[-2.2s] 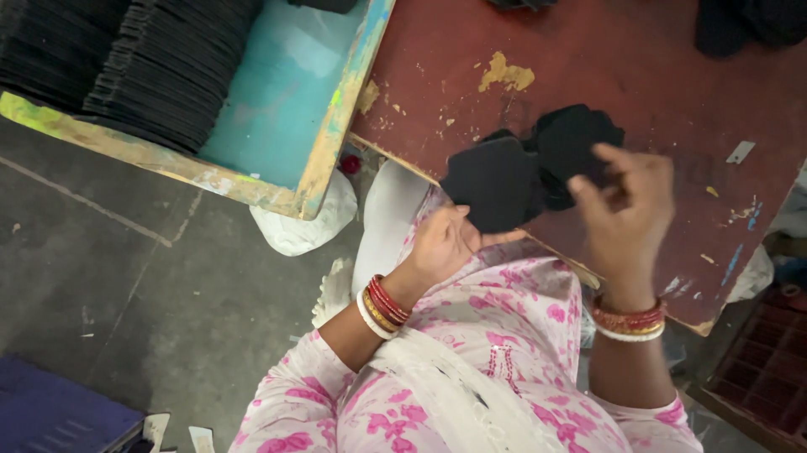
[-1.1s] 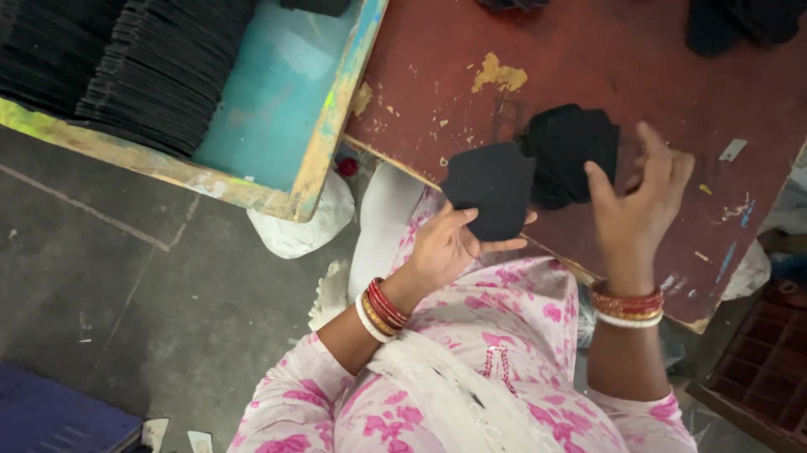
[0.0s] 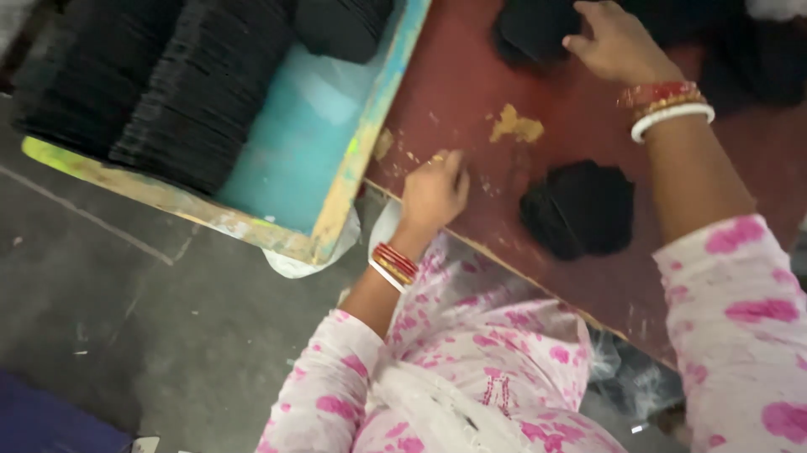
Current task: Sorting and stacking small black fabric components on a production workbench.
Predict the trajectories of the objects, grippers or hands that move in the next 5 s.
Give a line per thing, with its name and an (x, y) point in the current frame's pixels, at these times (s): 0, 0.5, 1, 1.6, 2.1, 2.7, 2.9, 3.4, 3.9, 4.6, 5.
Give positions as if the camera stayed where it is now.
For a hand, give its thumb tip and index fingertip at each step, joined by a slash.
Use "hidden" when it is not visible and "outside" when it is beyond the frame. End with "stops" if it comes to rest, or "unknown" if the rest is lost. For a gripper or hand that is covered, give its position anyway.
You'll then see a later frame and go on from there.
bunch of black fabric pieces: (535, 30) (524, 39) (454, 178) (458, 226) (466, 247) (488, 260) (478, 250) (485, 257) (476, 261) (467, 242) (485, 257)
left hand: (463, 171)/(460, 159) (463, 166)/(457, 160) (487, 180)/(456, 114) (453, 223)/(458, 200) (456, 258)/(458, 213) (476, 269)/(479, 223) (457, 253)/(465, 223) (470, 258)/(473, 221) (456, 246)/(474, 222) (443, 238)/(459, 218) (463, 247)/(473, 227)
right hand: (568, 41)/(582, 7) (538, 69)/(576, 22) (497, 163)/(475, 126) (471, 251)/(498, 214) (605, 228)/(619, 233) (517, 255)/(539, 254) (611, 217)/(631, 218) (508, 262)/(538, 225) (504, 256)/(527, 233) (638, 223)/(654, 197) (523, 247)/(549, 211)

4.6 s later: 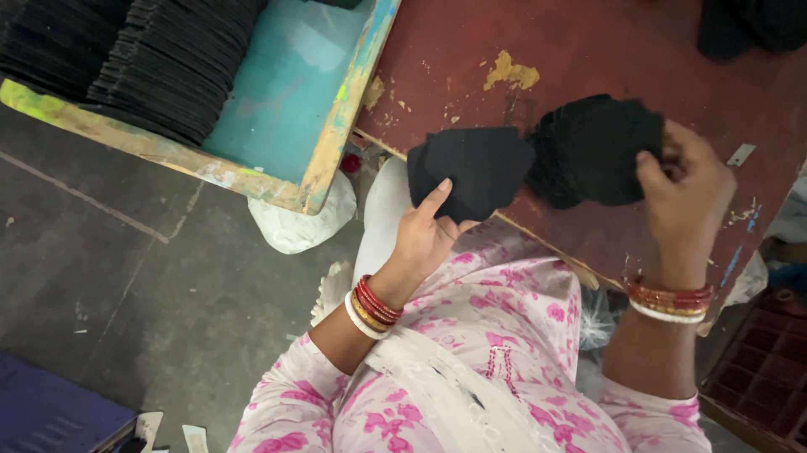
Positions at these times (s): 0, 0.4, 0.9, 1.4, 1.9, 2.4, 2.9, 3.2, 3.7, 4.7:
bunch of black fabric pieces: (469, 171) (484, 183) (452, 207) (460, 197) (479, 189) (475, 182) (502, 202) (640, 145) (627, 135) hidden
thick stack of black fabric pieces: (567, 151) (567, 151) (567, 151) (567, 151) (567, 151) (567, 151) (567, 151) (567, 151) (629, 125) (592, 125)
black fabric piece: hidden hidden (497, 239) (615, 163) (605, 155) hidden hidden hidden hidden hidden
left hand: (444, 183)/(460, 165) (465, 194)/(474, 175) (438, 214)/(464, 211) (436, 212)/(460, 195) (464, 223)/(479, 205) (444, 202)/(477, 191) (481, 217)/(505, 210) (510, 211)/(515, 187) (546, 193)/(550, 171) (559, 159)/(546, 153)
right hand: (643, 159)/(659, 131) (526, 186)/(552, 148) (525, 225)/(510, 218) (641, 154)/(659, 122) (484, 213)/(503, 177) (658, 169)/(649, 146) (530, 216)/(523, 183) (649, 151)/(690, 120) (642, 130)/(686, 112) (601, 119)/(648, 82)

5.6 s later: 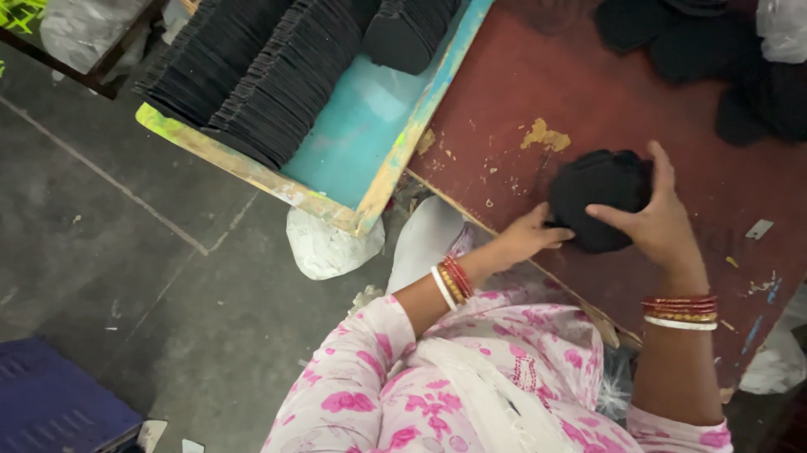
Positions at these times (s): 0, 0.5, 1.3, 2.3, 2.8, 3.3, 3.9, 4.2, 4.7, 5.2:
thick stack of black fabric pieces: (600, 199) (506, 169) (509, 163) (510, 176) (503, 175) (503, 177) (501, 179) (501, 178) (498, 170) (494, 177)
black fabric piece: hidden hidden hidden hidden hidden hidden hidden (537, 199) (570, 185) (519, 198)
left hand: (569, 234)/(570, 207) (499, 203)/(496, 110) (507, 200)/(490, 112) (509, 215)/(491, 129) (500, 216)/(485, 125) (492, 214)/(482, 128) (486, 218)/(485, 130) (486, 220)/(484, 130) (492, 206)/(476, 123) (495, 182)/(488, 145)
right hand: (593, 212)/(660, 142) (510, 215)/(526, 129) (544, 162)/(540, 122) (570, 163)/(556, 134) (506, 202)/(535, 146) (504, 220)/(545, 144) (515, 213)/(543, 159) (546, 197)/(549, 191) (606, 194)/(609, 180) (555, 202)/(558, 189)

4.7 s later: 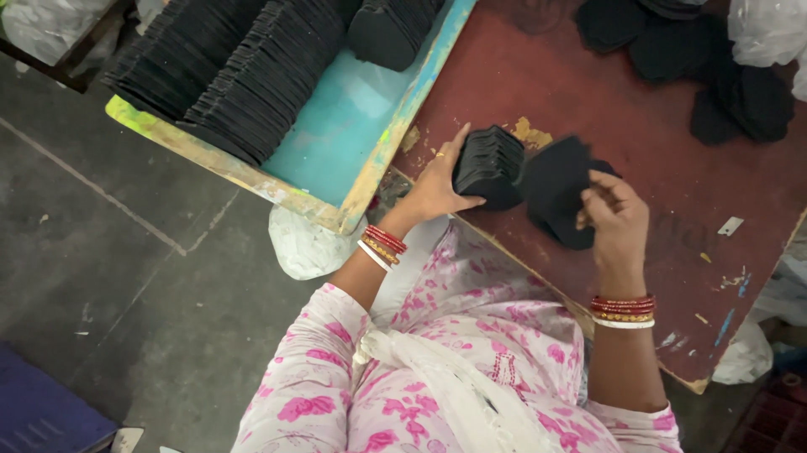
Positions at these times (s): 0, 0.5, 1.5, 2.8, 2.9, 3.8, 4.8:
thick stack of black fabric pieces: (488, 167) (483, 175) (506, 159) (496, 159) (497, 161) (372, 73) (376, 62)
black fabric piece: (557, 184) (508, 196) (507, 178) hidden hidden hidden hidden
left hand: (482, 204)/(466, 121) (484, 180)/(478, 144) (494, 200)/(485, 117) (483, 202)/(480, 110) (480, 203)/(477, 110) (344, 127)/(302, 80) (368, 88)/(381, 31)
right hand: (592, 193)/(595, 178) (543, 199)/(546, 187) (506, 200)/(530, 172) (493, 199)/(546, 125) (498, 197)/(553, 119) (381, 107)/(407, 43) (472, 134)/(492, 101)

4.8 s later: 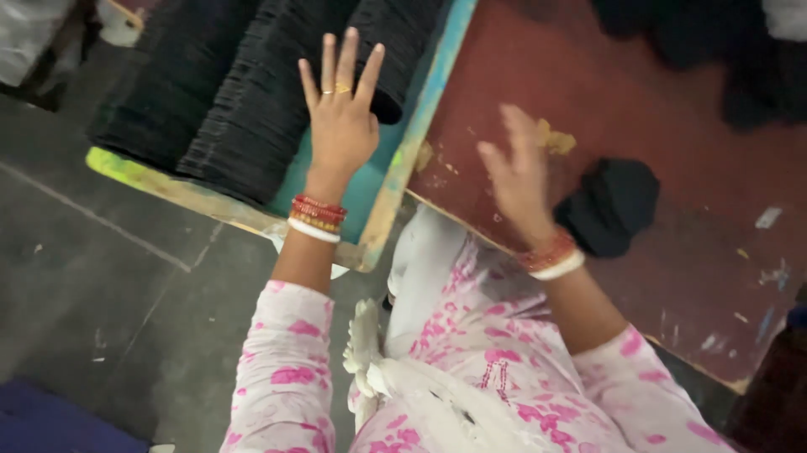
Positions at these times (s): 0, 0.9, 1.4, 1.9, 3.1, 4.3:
thin stack of black fabric pieces: (609, 206) (696, 185) (597, 226) (590, 235) (549, 198) (375, 107)
left hand: (365, 107)/(374, 44) (570, 247)/(558, 207) (558, 249)/(562, 200) (564, 247)/(575, 185) (508, 211)/(518, 160) (340, 125)/(343, 62)
right hand: (485, 148)/(506, 110) (695, 187)/(696, 180) (590, 231)/(640, 200) (597, 246)/(616, 219) (564, 219)/(578, 174) (413, 115)/(398, 120)

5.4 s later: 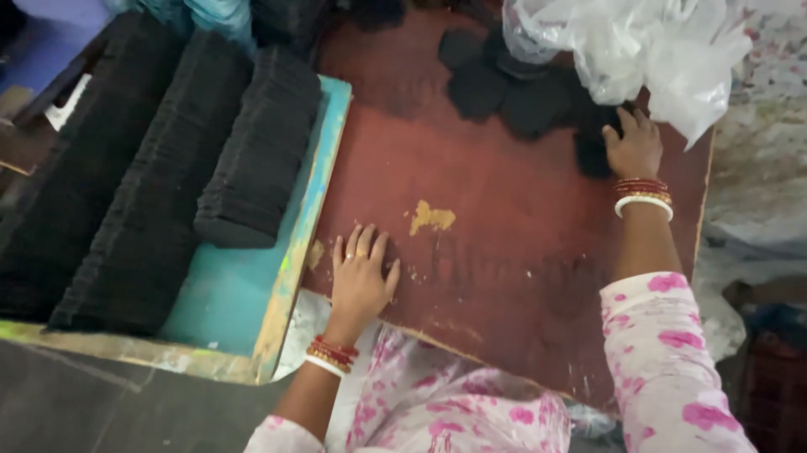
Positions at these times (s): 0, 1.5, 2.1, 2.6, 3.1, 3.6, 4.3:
bunch of black fabric pieces: (603, 141) (438, 280) (360, 249) (362, 244) (367, 239) (367, 233) (363, 308)
black fabric piece: hidden (435, 329) (434, 317) (426, 310) (420, 306) (471, 289) (450, 322)
left hand: (396, 261)/(382, 232) (430, 289)/(402, 237) (347, 271)/(328, 253) (354, 271)/(338, 243) (349, 272)/(340, 243) (341, 268)/(340, 240) (352, 343)/(350, 303)
right hand: (605, 128)/(621, 106) (452, 322)/(469, 283) (448, 332)/(463, 296) (441, 323)/(457, 294) (438, 319)/(448, 291) (488, 299)/(488, 282) (359, 379)/(366, 350)

